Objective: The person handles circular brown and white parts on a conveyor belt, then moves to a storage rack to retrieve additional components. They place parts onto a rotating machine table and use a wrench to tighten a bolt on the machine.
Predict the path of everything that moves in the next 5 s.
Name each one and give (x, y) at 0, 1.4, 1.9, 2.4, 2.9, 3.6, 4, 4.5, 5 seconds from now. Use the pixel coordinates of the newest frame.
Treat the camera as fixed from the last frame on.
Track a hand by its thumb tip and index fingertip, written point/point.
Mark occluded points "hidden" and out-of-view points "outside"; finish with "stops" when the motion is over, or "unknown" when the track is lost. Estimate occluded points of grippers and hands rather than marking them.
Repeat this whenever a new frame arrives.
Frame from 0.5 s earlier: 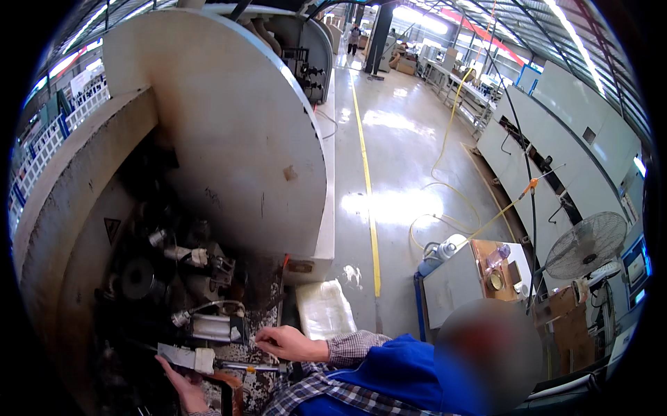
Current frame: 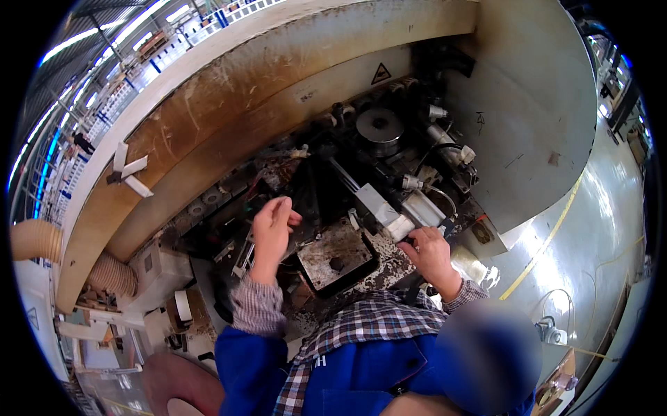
long metal rod tool with white block: (394, 223) (390, 231) (380, 235) (349, 256) (361, 248) (375, 228) (371, 226) (401, 218) (383, 216)
left hand: (287, 200)/(291, 202) (300, 194)/(299, 193) (294, 193)/(295, 190) (324, 212)/(349, 246) (336, 218)/(357, 227) (349, 203)/(366, 224) (352, 213)/(357, 224) (377, 219)/(375, 225) (365, 218)/(359, 225)
right hand: (402, 246)/(412, 238) (417, 270)/(429, 269) (415, 267)/(425, 263) (424, 300)/(415, 301) (426, 295)/(420, 300) (435, 280)/(421, 292) (435, 279)/(420, 288) (447, 276)/(427, 289) (437, 272)/(426, 289)

